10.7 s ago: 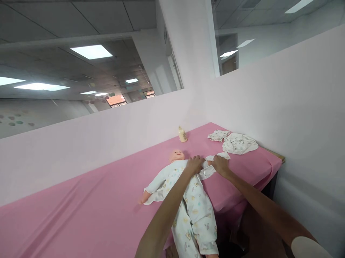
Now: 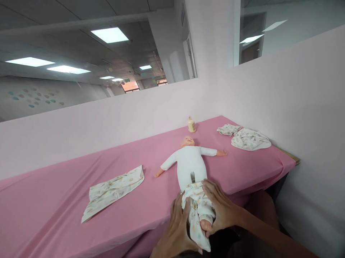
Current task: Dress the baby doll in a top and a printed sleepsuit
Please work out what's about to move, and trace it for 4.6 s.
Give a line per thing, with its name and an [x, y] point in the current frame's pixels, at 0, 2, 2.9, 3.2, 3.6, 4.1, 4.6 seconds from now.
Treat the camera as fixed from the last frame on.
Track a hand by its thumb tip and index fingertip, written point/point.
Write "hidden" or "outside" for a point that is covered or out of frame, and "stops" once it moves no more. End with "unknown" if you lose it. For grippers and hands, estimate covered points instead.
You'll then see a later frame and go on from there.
printed baby pants: [198, 208] [211, 254] outside outside [199, 238] [208, 230] outside
left hand: [201, 256]/[187, 199] outside/[187, 244] unknown
right hand: [208, 236]/[201, 187] outside/[216, 225] outside outside [228, 194]/[238, 191] [227, 163]/[222, 156] [217, 239]/[221, 237]

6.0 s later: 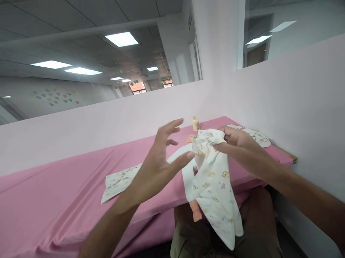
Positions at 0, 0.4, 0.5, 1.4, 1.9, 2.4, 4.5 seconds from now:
printed baby pants: [215, 183] [221, 187] [209, 195] [215, 196] [205, 232] [205, 223] [120, 189]
white printed sleepsuit: [257, 138] [257, 138] [257, 138] [257, 138] [257, 138] [257, 138] [245, 138]
left hand: [197, 158]/[189, 129] [210, 196]/[211, 190] [202, 195]/[203, 185] [215, 212]/[215, 198] [207, 243]/[198, 208] [206, 226]/[201, 207] [155, 183]/[149, 175]
right hand: [211, 145]/[210, 144] [219, 130]/[220, 125] [223, 138]/[225, 135] [232, 149]/[233, 147] [209, 244]/[204, 216] [205, 213]/[205, 209] [249, 130]/[246, 129]

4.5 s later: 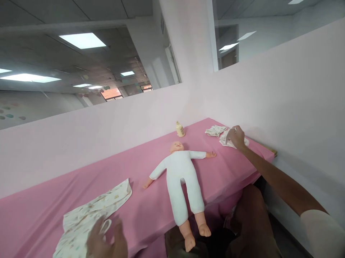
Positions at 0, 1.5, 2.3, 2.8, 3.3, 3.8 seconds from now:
printed baby pants: [78, 238] outside stops
white printed sleepsuit: [231, 139] [163, 249] [185, 216] hidden hidden hidden
left hand: [133, 214]/[124, 204] [155, 171]/[165, 159] [174, 191]/[174, 192] [166, 206]/[177, 204] [161, 220]/[174, 207] [148, 212]/[150, 218]
right hand: [233, 131]/[230, 130] [184, 195]/[183, 156] [201, 140]/[205, 141] [200, 189]/[191, 169] [183, 236]/[185, 227] [202, 199]/[211, 194]

